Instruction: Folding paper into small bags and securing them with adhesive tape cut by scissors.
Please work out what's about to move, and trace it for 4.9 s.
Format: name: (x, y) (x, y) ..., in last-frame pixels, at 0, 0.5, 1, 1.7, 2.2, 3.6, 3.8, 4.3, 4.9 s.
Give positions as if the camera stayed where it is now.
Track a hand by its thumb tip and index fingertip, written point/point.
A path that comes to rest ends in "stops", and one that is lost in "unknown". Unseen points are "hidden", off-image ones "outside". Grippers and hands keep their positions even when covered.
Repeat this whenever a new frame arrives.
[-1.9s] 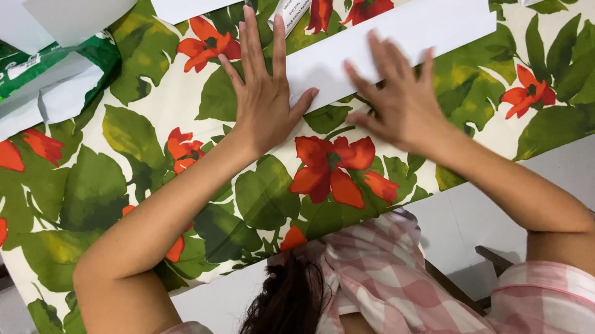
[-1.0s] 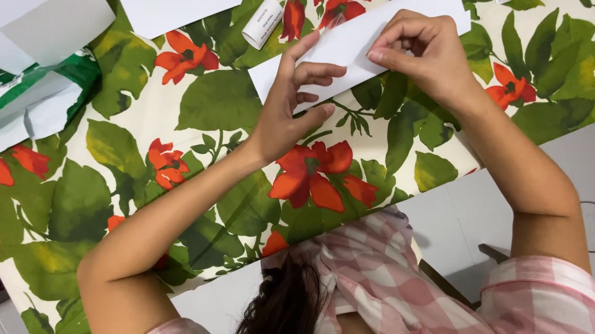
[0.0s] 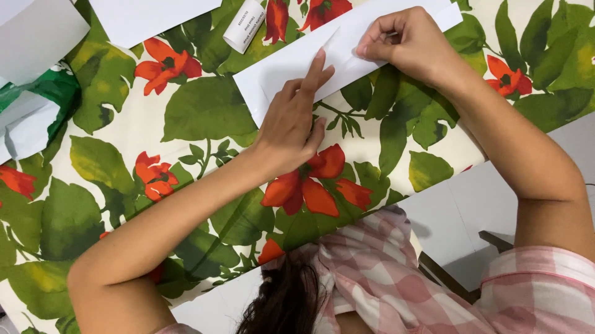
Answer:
folded white paper bag: (344, 56) (344, 54) (341, 51) (353, 40) (356, 43) (345, 51) (340, 51) (345, 52) (330, 53)
strip of clear tape: (340, 43) (348, 41) (353, 44) (395, 25) (423, 6) (395, 32) (394, 32) hidden hidden
left hand: (316, 117)/(317, 57) (344, 114)/(338, 58) (344, 113)/(336, 56) (328, 77)/(327, 34) (353, 92)/(335, 41) (409, 89)/(389, 32) (410, 88)/(389, 32) (404, 85)/(385, 34) (373, 75)/(354, 1)
right hand: (355, 52)/(360, 55) (358, 51)/(362, 56) (356, 56)/(400, 15) (383, 49)/(385, 15) outside (392, 27)/(413, 27) (390, 30)/(415, 26) (395, 65)/(398, 14) (430, 48)/outside

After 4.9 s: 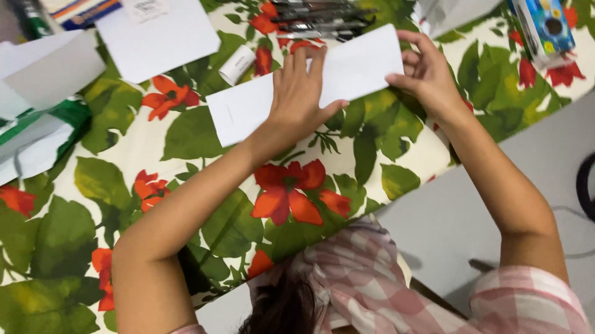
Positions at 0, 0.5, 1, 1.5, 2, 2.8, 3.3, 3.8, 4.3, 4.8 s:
folded white paper bag: (307, 85) (220, 99) (244, 76) (215, 67) (220, 67) (224, 77) (225, 79) (212, 114) (224, 122) (225, 115)
black-handled scissors: (330, 36) (343, 35) (354, 44) (360, 76) (337, 70) (323, 77) (318, 75) (319, 79) (324, 87) (328, 91)
small white paper offcut: hidden hidden hidden hidden hidden hidden hidden outside outside (248, 40)
left hand: (343, 102)/(323, 46) (230, 65)/(214, 61) (229, 39)/(210, 75) (196, 17)/(202, 47) (201, 20)/(194, 56) (220, 36)/(208, 70) (221, 39)/(205, 72) (234, 49)/(224, 80) (251, 62)/(216, 91) (244, 58)/(228, 88)
right hand: (385, 80)/(392, 39) (357, 32)/(349, 27) (371, 49)/(363, 28) (376, 93)/(362, 73) (358, 110)/(332, 66) (338, 116)/(316, 75) (332, 115)/(313, 76) (331, 115)/(314, 79) (334, 123)/(319, 88) (343, 137)/(326, 98)

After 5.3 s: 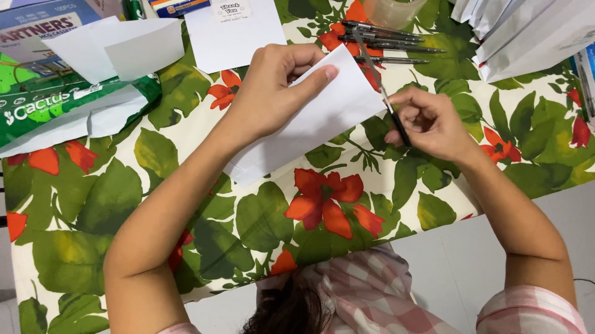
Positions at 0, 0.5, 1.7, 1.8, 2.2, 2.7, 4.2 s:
folded white paper bag: (307, 114) (331, 175) (331, 175) (331, 175) (331, 175) (331, 180) (342, 113)
black-handled scissors: (386, 100) (417, 82) (392, 103) (395, 102) (404, 111) stops
small white paper offcut: (318, 83) (301, 109) (296, 97) (256, 88) (140, 98) (144, 118) (144, 118)
bunch of black pens: (386, 43) (386, 43) (386, 43) (386, 43) (384, 46) (367, 51) (511, 86)
left hand: (333, 68)/(310, 90) (359, 132)/(348, 131) (289, 81)/(283, 73) (241, 65)/(230, 57) (130, 79)/(79, 37) (330, 205)/(344, 139) (352, 138)/(342, 70)
right hand: (390, 135)/(386, 110) (436, 116)/(401, 104) (421, 129)/(416, 119) (422, 126)/(417, 116) (397, 71)/(395, 30) (376, 62)/(372, 41) (393, 100)/(402, 101)

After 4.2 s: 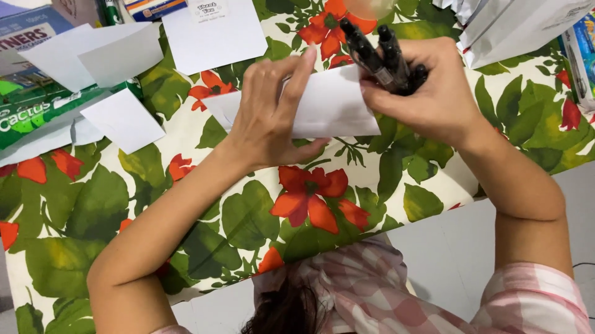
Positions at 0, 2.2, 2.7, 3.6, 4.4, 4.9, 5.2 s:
folded white paper bag: (302, 104) (263, 61) (278, 52) (333, 133) (283, 75) (287, 75) (291, 69)
left hand: (331, 130)/(308, 61) (327, 38)/outside (287, 96)/(271, 57) (306, 106)/(311, 100) (305, 96)/(299, 88) (310, 115)/(307, 87) (309, 113)/(301, 102)

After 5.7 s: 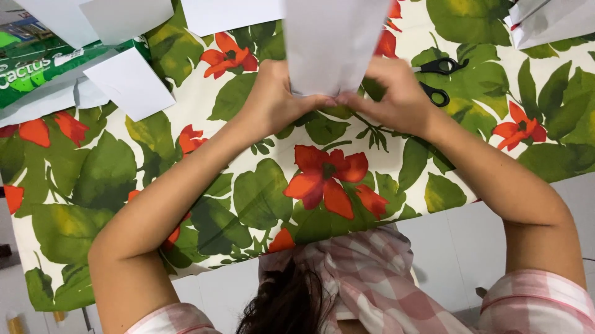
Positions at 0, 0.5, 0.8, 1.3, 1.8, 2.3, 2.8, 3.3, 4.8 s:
folded white paper bag: (333, 42) (374, 144) (361, 154) (373, 152) (366, 150) (362, 142) (379, 121) (368, 58) (376, 42)
left hand: (336, 103)/(317, 96) (326, 92)/(331, 71) (325, 94)/(332, 89) (319, 92)/(337, 92) (317, 99)/(327, 103) (323, 102)/(335, 90) (318, 95)/(326, 91) (339, 90)/(338, 78) (372, 22)/(362, 39)
right hand: (339, 94)/(338, 94) (349, 101)/(338, 89) (353, 107)/(344, 95) (358, 110)/(342, 103) (361, 126)/(343, 115) (359, 113)/(352, 100) (361, 132)/(357, 95) (371, 73)/(378, 77) (380, 31)/(382, 30)

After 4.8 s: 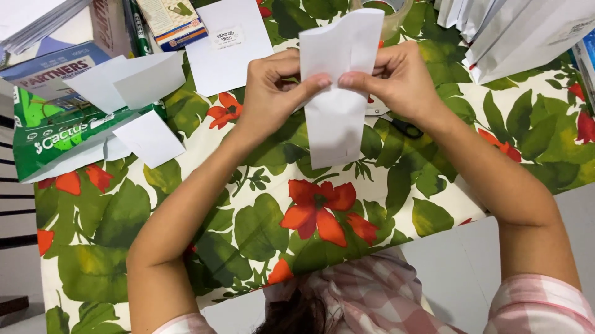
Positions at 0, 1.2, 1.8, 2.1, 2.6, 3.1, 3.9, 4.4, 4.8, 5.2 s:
folded white paper bag: (337, 88) (352, 134) (351, 130) (349, 131) (352, 131) (343, 129) (326, 131) (306, 157) stops
roll of clear adhesive tape: (389, 13) (389, 13) (389, 13) (389, 13) hidden hidden hidden (371, 32) (368, 11) (361, 26)
left hand: (327, 76)/(323, 87) (322, 122)/(329, 119) (335, 108)/(334, 102) (343, 117)/(334, 106) (342, 105)/(342, 107) (343, 109)/(336, 104) (321, 118)/(325, 111) (308, 145)/(285, 109) (302, 84)/(290, 77) outside
right hand: (340, 80)/(343, 79) (384, 117)/(378, 125) (396, 111)/(379, 118) (359, 115)/(366, 94) (367, 104)/(365, 100) (361, 108)/(359, 93) (342, 115)/(346, 124) (379, 38)/(385, 33) (370, 31)/(361, 31) (367, 59)/(364, 61)

